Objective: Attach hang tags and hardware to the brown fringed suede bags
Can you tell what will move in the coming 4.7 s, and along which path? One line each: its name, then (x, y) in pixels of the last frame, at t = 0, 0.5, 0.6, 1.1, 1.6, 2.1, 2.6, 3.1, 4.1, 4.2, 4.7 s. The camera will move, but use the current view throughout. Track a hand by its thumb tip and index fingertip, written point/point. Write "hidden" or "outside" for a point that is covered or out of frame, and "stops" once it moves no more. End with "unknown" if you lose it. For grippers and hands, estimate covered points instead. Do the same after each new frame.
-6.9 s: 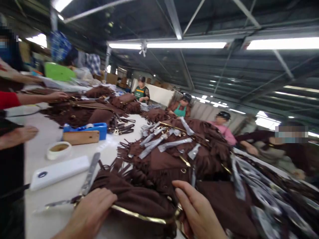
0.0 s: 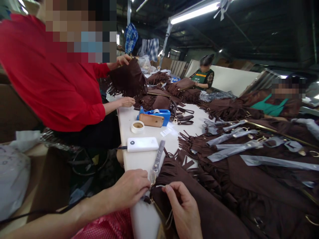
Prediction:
brown fringed suede bag: (199, 202) (202, 204) (202, 205) (202, 207) (201, 209) stops
kraft hang tag with string: (163, 227) (164, 230) (163, 230) (160, 237) outside outside outside (156, 237) (152, 213) stops
left hand: (145, 187)/(146, 193) (148, 183)/(152, 188) (148, 183)/(152, 187) (149, 184)/(153, 188) (148, 186)/(151, 191) (148, 190)/(153, 194) (145, 190)/(147, 198) (139, 182)/(142, 185) (154, 188)/(154, 194) (153, 187)/(152, 193) (152, 190)/(152, 190)
right hand: (167, 187)/(165, 194) (162, 190)/(160, 194) (161, 190)/(157, 190) (161, 188)/(156, 194) (158, 191)/(155, 196) (157, 192)/(154, 199) (156, 194)/(153, 199) (163, 206)/(155, 191) (157, 182)/(153, 181) (157, 182)/(154, 179) (158, 182)/(157, 183)

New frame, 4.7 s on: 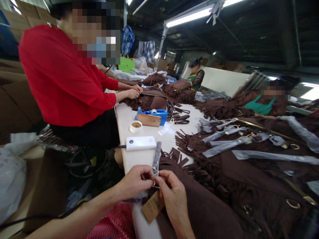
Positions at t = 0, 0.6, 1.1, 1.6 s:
kraft hang tag with string: (153, 206) (150, 200) (154, 202) (158, 191)
left hand: (151, 184)/(152, 185) (150, 185)/(150, 181) (146, 176)/(145, 170) (149, 178)/(158, 172)
right hand: (157, 177)/(156, 178) (158, 181)/(155, 182) (156, 200)/(147, 199) (162, 190)/(153, 191)

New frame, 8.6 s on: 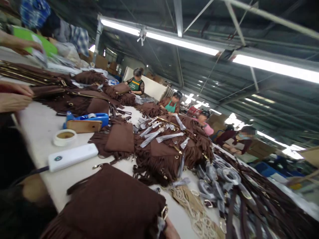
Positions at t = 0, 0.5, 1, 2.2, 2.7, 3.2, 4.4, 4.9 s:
brown fringed suede bag with gold zipper: (115, 207) (124, 203) (145, 201) (141, 217) (136, 223) (141, 230) (165, 210) (176, 206)
right hand: (165, 208)/(161, 203) (174, 211)/(172, 201) (178, 209)/(177, 195) (185, 224)/(180, 214) unknown

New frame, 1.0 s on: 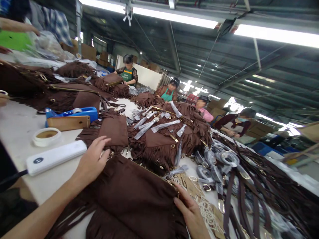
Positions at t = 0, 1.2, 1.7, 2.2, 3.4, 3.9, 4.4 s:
brown fringed suede bag with gold zipper: (132, 199) (128, 216) (123, 223) (129, 229) (153, 209) (166, 202) (166, 202)
left hand: (111, 147)/(114, 141) (124, 156)/(124, 160) (132, 177)/(135, 175) (142, 202)/(136, 208) (131, 181)/(144, 189) (160, 186)/(166, 192) outside
right hand: (174, 198)/(173, 184) (181, 213)/(176, 203) unknown

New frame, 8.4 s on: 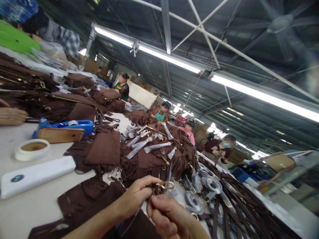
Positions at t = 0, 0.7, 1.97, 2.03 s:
coiled brown strap in plastic with gold clasp: (131, 219) (142, 213) (152, 236) outside
left hand: (156, 190)/(163, 188) (169, 172)/(168, 175) (198, 210)/(195, 216) (203, 211)/(201, 218)
right hand: (153, 197)/(149, 215) (176, 198)/(177, 195) (203, 225)/(205, 229) (204, 222)/(206, 226)

